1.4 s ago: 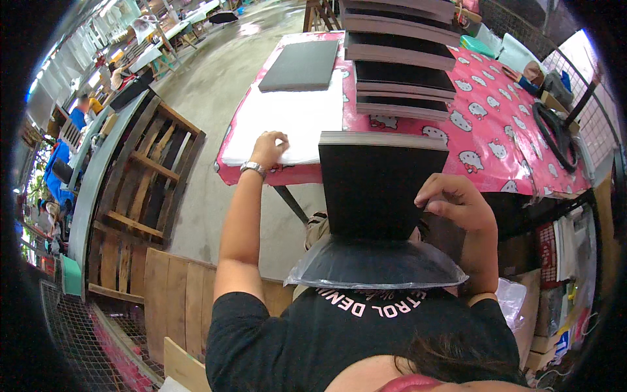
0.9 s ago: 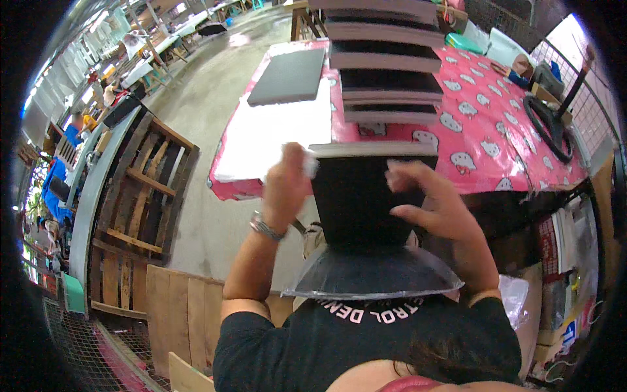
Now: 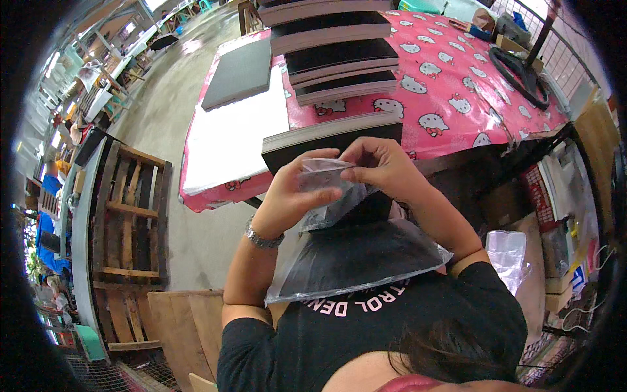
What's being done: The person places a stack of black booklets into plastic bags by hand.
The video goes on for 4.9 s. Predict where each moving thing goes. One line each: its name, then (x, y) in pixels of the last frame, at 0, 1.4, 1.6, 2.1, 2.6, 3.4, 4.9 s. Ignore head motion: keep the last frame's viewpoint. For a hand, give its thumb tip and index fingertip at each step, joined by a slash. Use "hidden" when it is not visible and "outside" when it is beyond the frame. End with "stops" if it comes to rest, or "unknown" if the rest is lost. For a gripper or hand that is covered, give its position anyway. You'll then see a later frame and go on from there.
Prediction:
clear plastic bag: (328, 191) (349, 193) (337, 192) (340, 190) (344, 223) (341, 204) (361, 247)
thin black and white booklet board: (338, 167) (338, 167) (338, 167) (338, 167) (338, 167) (338, 167) (362, 247)
left hand: (335, 187)/(331, 157) (346, 187)/(325, 143) (334, 183)/(315, 137) (340, 182)/(324, 149) (253, 176)/(263, 185) (272, 234)/(280, 224) (275, 251)/(273, 261)
right hand: (347, 173)/(347, 162) (351, 150)/(350, 154) (345, 183)/(345, 175) (342, 155)/(344, 157) (438, 231)/(420, 236) (419, 174)/(408, 175) (421, 221)/(412, 212)

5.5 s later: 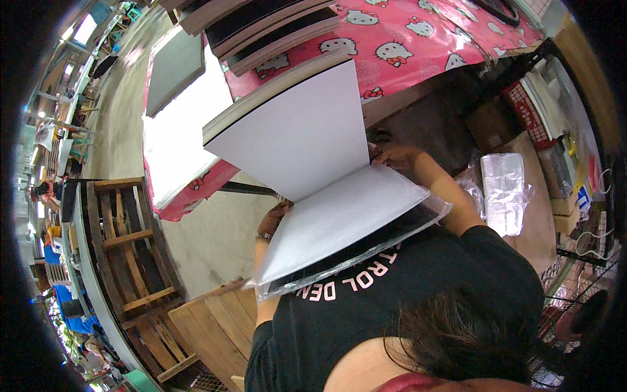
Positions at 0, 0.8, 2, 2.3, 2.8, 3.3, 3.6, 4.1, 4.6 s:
clear plastic bag: hidden hidden hidden hidden hidden hidden hidden (188, 134) (168, 147)
left hand: (290, 204)/(292, 206) (266, 79)/(190, 21) (242, 60)/(174, 26) (219, 91)/(177, 44) (242, 99)/(200, 43) (189, 104)/(176, 49) (204, 93)/(195, 51) (199, 159)/(198, 156) (156, 116)/(158, 118)
right hand: (374, 162)/(370, 161) (234, 225)/(176, 40) (336, 87)/(302, 60) (294, 144)/(266, 75) (254, 99)/(214, 30) (258, 173)/(210, 78) (217, 188)/(178, 77) (307, 55)/(287, 82) (252, 118)/(231, 87)

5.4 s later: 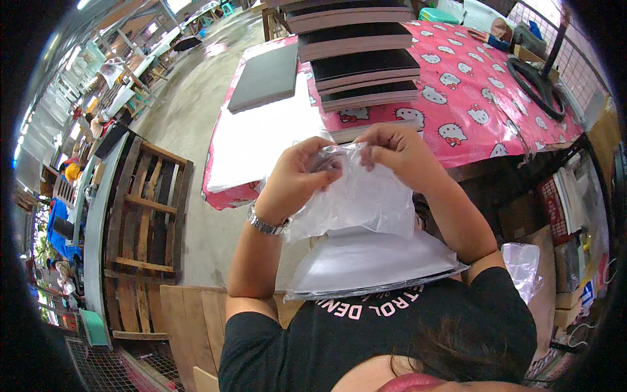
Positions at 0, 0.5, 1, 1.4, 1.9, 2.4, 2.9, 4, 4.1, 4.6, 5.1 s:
clear plastic bag: (353, 194) (356, 191) (336, 191) (368, 230) (333, 211) (365, 218) (375, 178) (363, 266) (365, 270) (377, 266) (377, 266)
thin black and white booklet board: (362, 181) (362, 181) (362, 181) (362, 181) (362, 181) (362, 181) (362, 181) (363, 264) (365, 268) (378, 264) (378, 264)
left hand: (335, 173)/(336, 157) (326, 170)/(314, 139) (344, 181)/(332, 156) (315, 213)/(325, 209) (273, 220)/(289, 212) (279, 214)/(297, 206) (275, 184)/(281, 171) (312, 233)/(316, 234) (316, 234)/(319, 235) (268, 173)/(263, 166) (267, 165)/(262, 160)
right hand: (366, 154)/(354, 142) (379, 158)/(375, 150) (364, 156)/(365, 150) (420, 220)/(408, 226) (410, 198)/(403, 202) (423, 183)/(420, 188) (425, 156)/(420, 136) (412, 224)/(407, 220) (410, 225)/(406, 222) (439, 184)/(437, 176) (428, 167)/(426, 156)

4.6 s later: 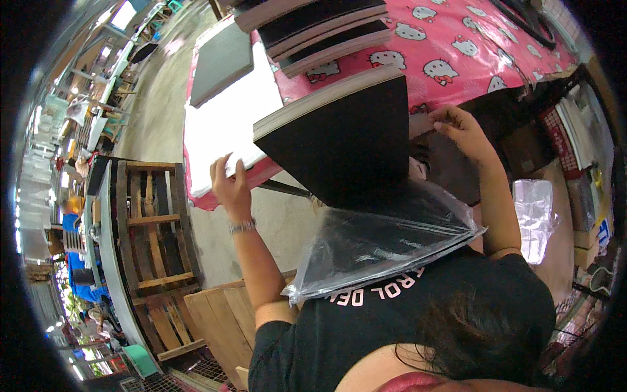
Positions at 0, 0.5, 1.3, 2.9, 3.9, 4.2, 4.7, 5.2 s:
clear plastic bag: hidden (225, 130) (213, 143) (353, 195) (372, 169) (374, 160) (393, 161) (360, 137)
thin black and white booklet board: (343, 145) (343, 145) (343, 145) (343, 145) (343, 145) (343, 145) (343, 145) (358, 141)
left hand: (244, 162)/(237, 156) (243, 152)/(237, 148) (201, 152)/(202, 154) (314, 158)/(279, 121) (295, 218)/(307, 206) (301, 227)/(304, 202) (303, 228)/(311, 219) (259, 163)/(244, 141)
right hand: (436, 130)/(431, 121) (419, 119)/(414, 106) (358, 174)/(339, 146) (357, 143)/(360, 142) (422, 96)/(411, 110) (431, 120)/(427, 129) (438, 91)/(423, 87) (415, 104)/(398, 70)

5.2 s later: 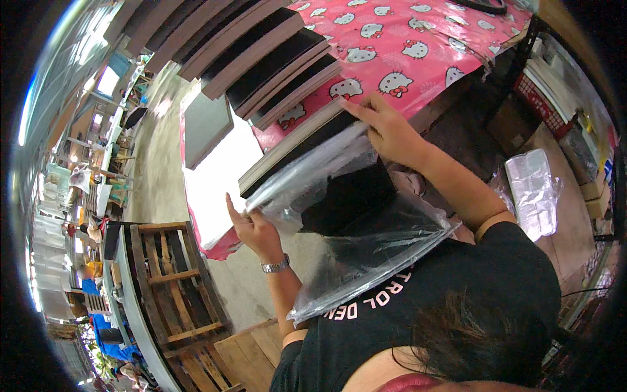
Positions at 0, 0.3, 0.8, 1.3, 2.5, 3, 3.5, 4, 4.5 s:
clear plastic bag: (313, 176) (346, 221) (358, 239) (364, 249) stops
thin black and white booklet board: (323, 176) (341, 211) (356, 236) (363, 247) stops
clear plastic bag: hidden hidden hidden hidden hidden (221, 185) (216, 199) (293, 231) (323, 224)
left hand: (253, 211)/(237, 195) (261, 266)/(256, 255) (317, 252)/(319, 255) (248, 223)/(244, 221) (218, 198)/(214, 197) (234, 204)/(229, 203) (185, 206)/(185, 206) (281, 244)/(267, 237) (269, 181)/(277, 190)
right hand: (373, 127)/(346, 102) (403, 170)/(386, 165) (400, 193)/(394, 192) (403, 158)/(398, 153) (364, 163)/(358, 152) (353, 178)/(346, 167) (339, 180)/(334, 171) (344, 190)/(302, 162) (319, 190)/(300, 156)

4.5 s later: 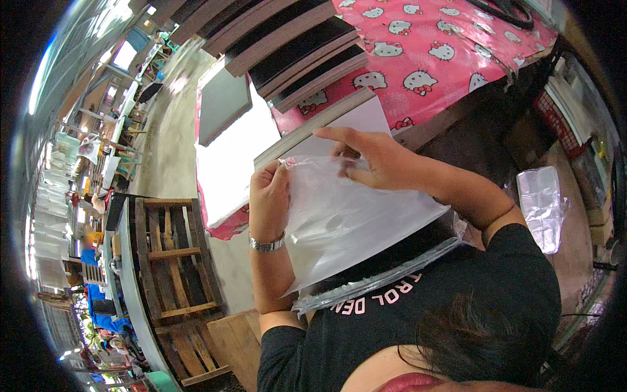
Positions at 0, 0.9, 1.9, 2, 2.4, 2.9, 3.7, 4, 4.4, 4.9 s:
clear plastic bag: (338, 211) (336, 201) (338, 208) (338, 208) (338, 205) (346, 208) (364, 196) (365, 177) (330, 168) (370, 233)
thin black and white booklet board: (323, 152) (323, 152) (323, 152) (323, 152) (323, 152) (323, 152) (323, 152) (323, 152) (323, 152) (363, 220)
left hand: (287, 162)/(295, 172) (339, 189)/(310, 152) (320, 184)/(290, 152) (319, 183)/(289, 154) (345, 192)/(321, 163) (240, 207)/(251, 203) (290, 240)/(296, 223) (309, 243)/(320, 225) (245, 208)/(244, 191) (281, 264)/(285, 267)
right hand: (338, 176)/(323, 140) (336, 136)/(332, 141) (343, 175)/(343, 175) (342, 176)/(343, 174) (350, 156)/(349, 153) (436, 190)/(427, 201) (389, 116)/(383, 126) (406, 126)/(397, 128) (382, 129)/(370, 110) (425, 188)/(408, 164)

